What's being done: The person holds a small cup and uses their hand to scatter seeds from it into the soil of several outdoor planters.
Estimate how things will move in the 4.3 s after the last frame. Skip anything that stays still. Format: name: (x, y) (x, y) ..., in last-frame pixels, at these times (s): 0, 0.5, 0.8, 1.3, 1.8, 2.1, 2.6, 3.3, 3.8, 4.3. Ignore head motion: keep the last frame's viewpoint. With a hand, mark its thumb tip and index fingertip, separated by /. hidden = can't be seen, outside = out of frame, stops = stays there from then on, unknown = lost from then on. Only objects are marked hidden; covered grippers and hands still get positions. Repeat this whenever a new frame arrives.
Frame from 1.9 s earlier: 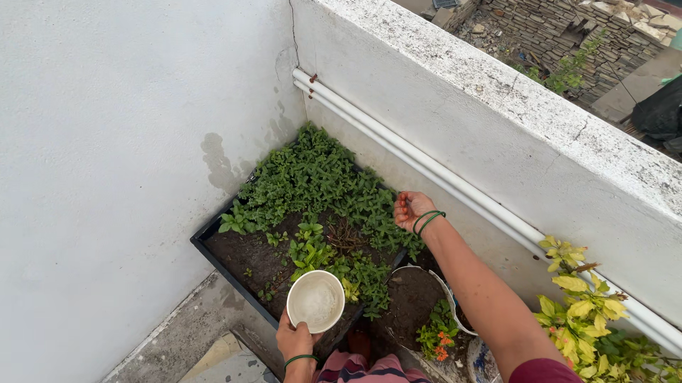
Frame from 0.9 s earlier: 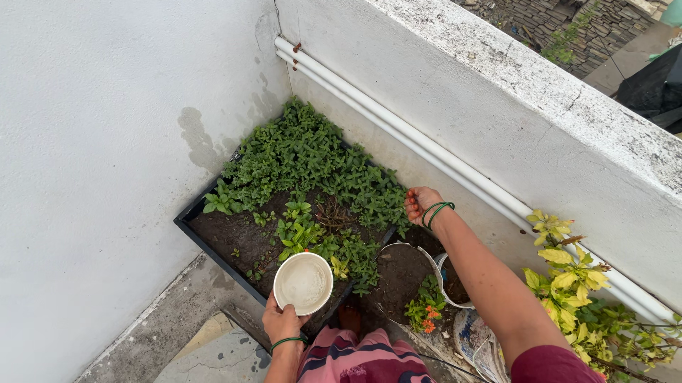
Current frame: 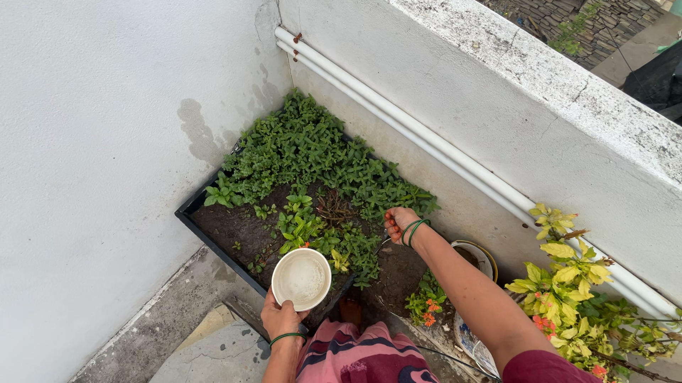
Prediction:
white plastic cup with blue and red print: (302, 279) (300, 280) (301, 279) (321, 277) (321, 289) (298, 284) (297, 285) (324, 266) (292, 277) (286, 293)
left hand: (290, 302)/(280, 279) (288, 304)/(278, 282) (289, 303)/(280, 281) (301, 298)/(290, 273) (300, 302)/(291, 284) (282, 309)/(269, 289) (282, 311)/(270, 291) (302, 291)/(293, 264) (277, 302)/(265, 282) (271, 318)/(258, 300)
right hand: (389, 211)/(392, 218) (362, 195)/(366, 209) (343, 162)/(350, 182) (313, 285)/(306, 286) (313, 288)/(304, 287) (296, 125)/(290, 125) (348, 133)/(358, 97) (317, 282)/(318, 278) (313, 158)/(324, 166) (394, 137)/(398, 143)

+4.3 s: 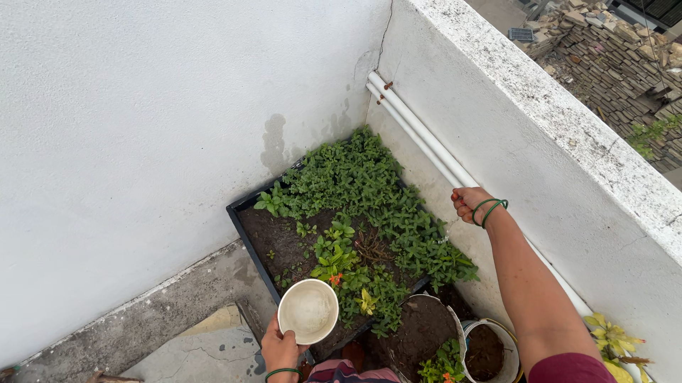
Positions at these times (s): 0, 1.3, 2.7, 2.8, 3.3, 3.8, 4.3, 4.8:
white plastic cup with blue and red print: (308, 312) (315, 307) (302, 311) (303, 311) (298, 314) (302, 313) (317, 319) (345, 318)
left hand: (289, 334)/(279, 311) (294, 328)/(288, 305) (282, 334)/(275, 308) (283, 334)/(276, 308) (278, 339)/(270, 312) (282, 338)/(275, 309) (296, 336)/(289, 309) (316, 329)/(316, 301)
right hand: (454, 189)/(457, 197) (352, 259)/(348, 252) (401, 191)/(406, 203) (383, 193)/(389, 205) (397, 171)/(402, 190) (417, 186)/(413, 196) (332, 315)/(326, 313) (322, 318)/(330, 323)

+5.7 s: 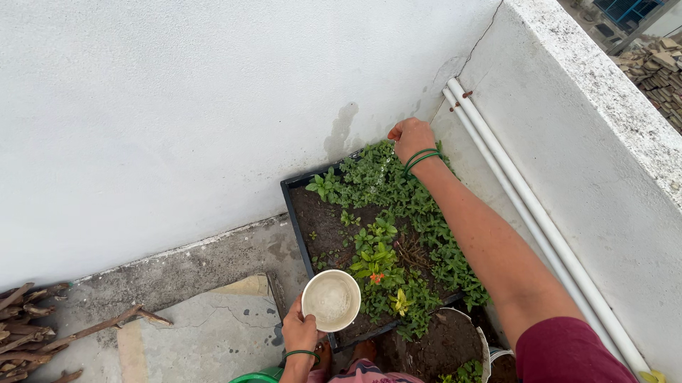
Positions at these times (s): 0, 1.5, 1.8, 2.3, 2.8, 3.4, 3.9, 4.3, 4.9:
white plastic cup with blue and red print: (331, 300) (343, 306) (357, 309) (359, 315) (357, 301) (350, 300) (364, 294) (377, 286) (355, 304)
left hand: (309, 319)/(305, 292) (319, 321)/(314, 294) (332, 321)/(331, 293) (334, 327)/(332, 300) (336, 313)/(333, 285) (327, 306)/(331, 277) (345, 289)/(336, 260) (393, 327)/(390, 290) outside/(462, 365)
right hand: (402, 140)/(393, 138) (459, 365)/(463, 367) (444, 318)/(450, 312) (431, 277)/(444, 251) (367, 291)/(380, 264) (346, 335)/(331, 274) (365, 333)/(342, 271) (346, 328)/(333, 280) (315, 328)/(299, 305)

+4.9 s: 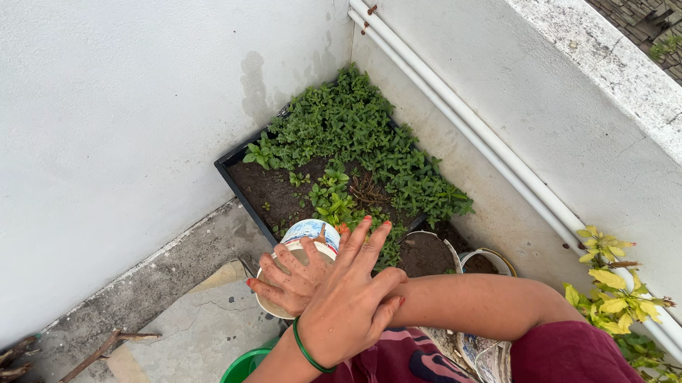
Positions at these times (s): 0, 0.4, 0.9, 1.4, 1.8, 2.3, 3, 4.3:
white plastic cup with blue and red print: (303, 261) (302, 263) (304, 262) (302, 262) (307, 265) (308, 260) (307, 260) (347, 263)
left hand: (394, 304)/(399, 282) (407, 297)/(420, 284) (410, 305)/(427, 296) (404, 305)/(414, 295) (423, 318)/(439, 305) (464, 345)/(454, 337) (465, 325)/(449, 324) (349, 246)/(357, 243)
right hand: (270, 295)/(245, 279) (270, 305)/(247, 286) (270, 305)/(245, 287) (271, 305)/(244, 286) (259, 295)/(248, 279) (280, 290)/(248, 270) (290, 296)/(249, 273) (335, 285)/(308, 256)

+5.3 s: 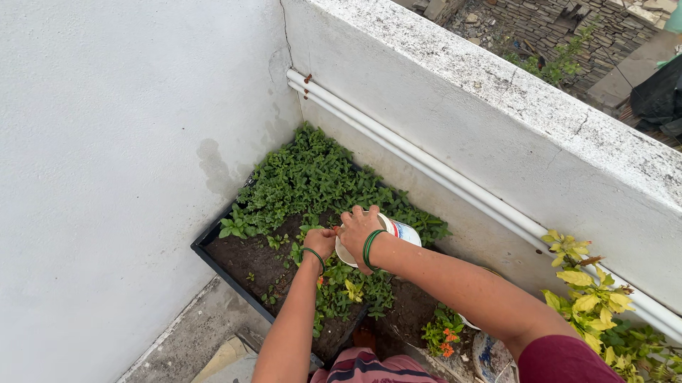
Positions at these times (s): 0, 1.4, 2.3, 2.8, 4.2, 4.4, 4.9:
white plastic cup with blue and red print: (382, 240) (363, 242) (356, 286) (328, 298) (347, 295) stops
left hand: (337, 238)/(339, 238) (319, 240)/(317, 240) (328, 260)/(325, 252) (296, 285)/(297, 275) (361, 319)/(343, 283) (371, 330)/(346, 291) (354, 322)/(328, 290)
right hand: (373, 272)/(340, 228) (357, 270)/(326, 225) (365, 316)/(331, 270) (343, 328)/(300, 292) (337, 337)/(311, 298) (329, 333)/(304, 300) (325, 328)/(302, 290)

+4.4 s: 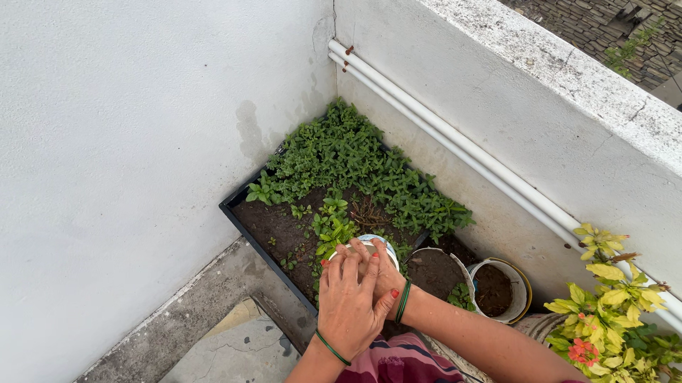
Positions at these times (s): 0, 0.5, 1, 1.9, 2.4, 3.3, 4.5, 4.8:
left hand: (396, 291)/(373, 254) (381, 281)/(356, 250) (400, 299)/(371, 269) (388, 286)/(356, 259) (393, 305)/(370, 281) (387, 289)/(371, 266) (396, 299)/(373, 271) (361, 285)/(352, 270)
right hand: (349, 297)/(328, 263) (347, 291)/(328, 252) (342, 283)/(327, 250) (340, 295)/(326, 257) (338, 283)/(324, 252) (341, 298)/(323, 258) (337, 295)/(324, 257) (344, 300)/(326, 264)

